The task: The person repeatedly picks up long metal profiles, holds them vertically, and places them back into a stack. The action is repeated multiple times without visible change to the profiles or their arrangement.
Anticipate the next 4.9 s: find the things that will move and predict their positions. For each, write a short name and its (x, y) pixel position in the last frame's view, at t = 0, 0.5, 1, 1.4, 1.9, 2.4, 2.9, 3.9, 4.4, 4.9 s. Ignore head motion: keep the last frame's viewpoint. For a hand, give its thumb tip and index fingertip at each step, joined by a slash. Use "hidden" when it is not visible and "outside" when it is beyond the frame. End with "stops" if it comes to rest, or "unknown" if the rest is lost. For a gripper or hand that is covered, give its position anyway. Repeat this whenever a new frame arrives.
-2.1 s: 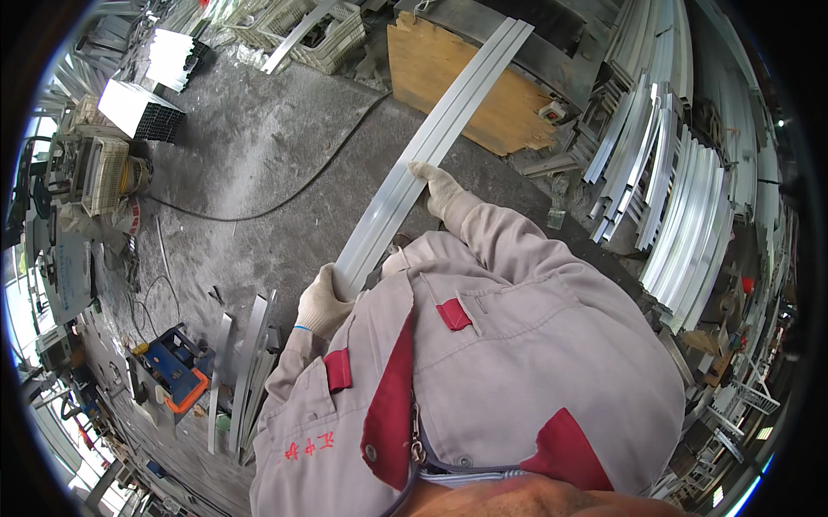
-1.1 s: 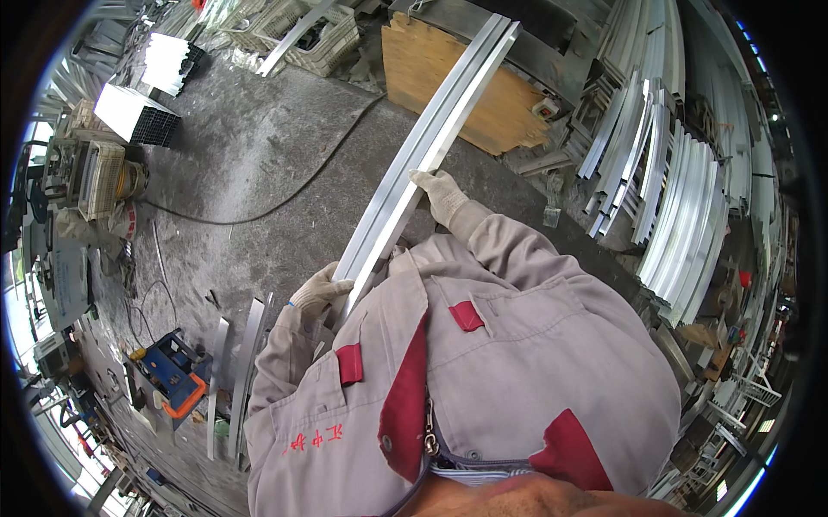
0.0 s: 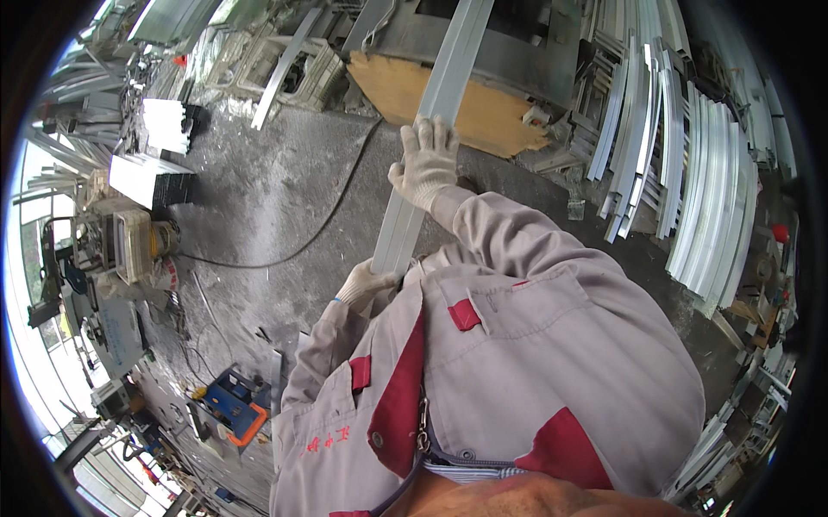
bunch of long silver metal profiles: (433, 129) (481, 20) (484, 37) (459, 104) (428, 171) (449, 74) (489, 29) (400, 149) (468, 41) (492, 19)
left hand: (399, 277)/(397, 266) (463, 109)/(456, 112) (463, 142)/(454, 142) (429, 228)/(425, 216) (402, 288)/(400, 277) (420, 209)/(415, 202) (470, 118)/(462, 121) (380, 287)/(376, 273) (445, 176)/(420, 165) (470, 127)/(432, 107)
right hand: (400, 164)/(411, 129) (460, 20)/(467, 2) (462, 46)/(472, 21) (433, 122)/(445, 88) (399, 194)/(411, 158) (419, 105)/(431, 70) (469, 28)/(503, 4) (376, 184)/(412, 140) (464, 54)/(479, 39) (469, 23)/(481, 0)

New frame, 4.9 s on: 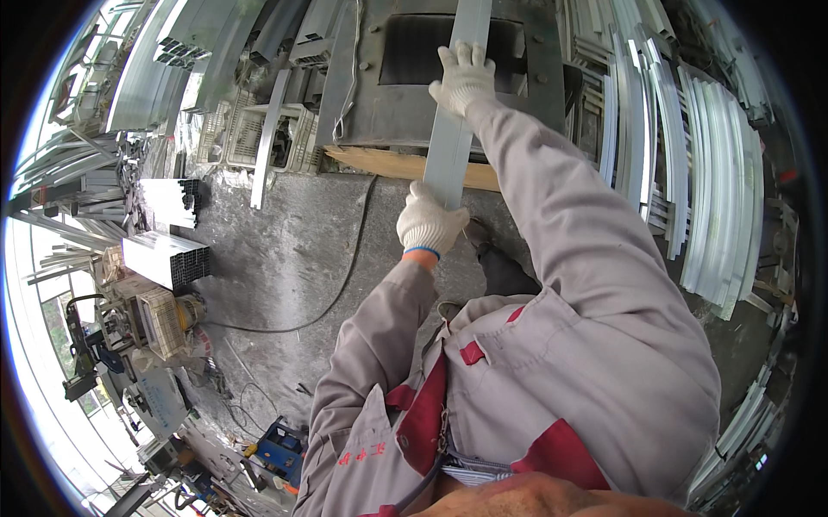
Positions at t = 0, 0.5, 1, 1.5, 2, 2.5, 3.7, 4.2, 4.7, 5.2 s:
bunch of long silver metal profiles: (463, 75) (458, 162) (435, 244) (439, 132) (420, 79) (408, 191) (368, 334) (223, 237) (452, 189) (462, 118)
left hand: (462, 213)/(420, 195) (448, 307)/(418, 290) (427, 359)/(403, 351) (437, 281)/(405, 264) (432, 217)/(392, 202) (414, 331)/(387, 318) (358, 434)/(336, 418) (358, 361)/(325, 356) (428, 326)/(416, 320) (465, 225)/(460, 220)
right hand: (440, 82)/(446, 49) (431, 196)/(440, 154) (403, 294)/(413, 255) (410, 168)/(417, 128) (395, 94)/(401, 62) (382, 235)/(385, 194) (400, 248)/(363, 260) (280, 277)/(274, 244) (420, 211)/(446, 202) (442, 100)/(482, 68)

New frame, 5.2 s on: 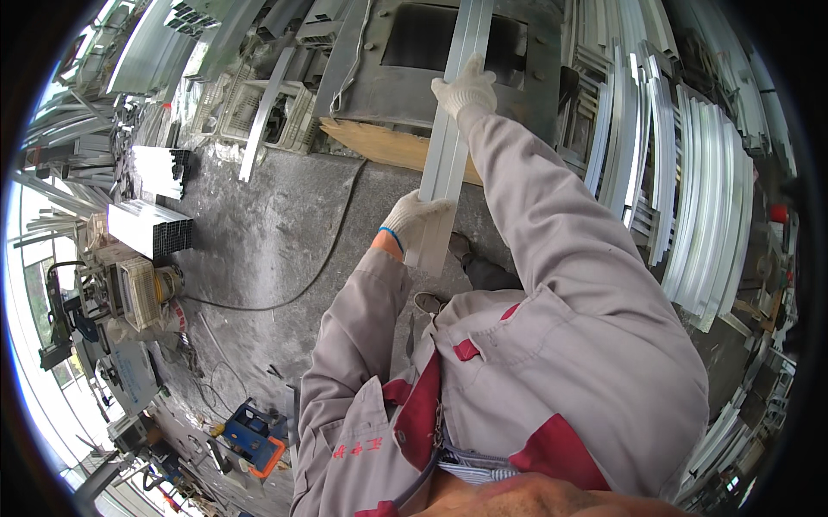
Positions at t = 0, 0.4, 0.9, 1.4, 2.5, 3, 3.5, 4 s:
bunch of long silver metal profiles: (457, 103) (461, 132) (435, 201) (422, 212) (393, 160) (384, 224) (386, 172) (414, 75)
left hand: (450, 206)/(445, 202) (449, 260)/(442, 253) (416, 326)/(411, 313) (411, 341)/(411, 328) (392, 285)/(387, 275) (378, 352)/(373, 338) (374, 315)/(374, 285) (406, 204)/(369, 185)
right hand: (440, 85)/(482, 59) (445, 122)/(486, 92) (415, 207)/(457, 176) (398, 227)/(441, 194) (372, 146)/(411, 121) (358, 245)/(399, 211) (387, 137)/(384, 133) (391, 73)/(406, 42)

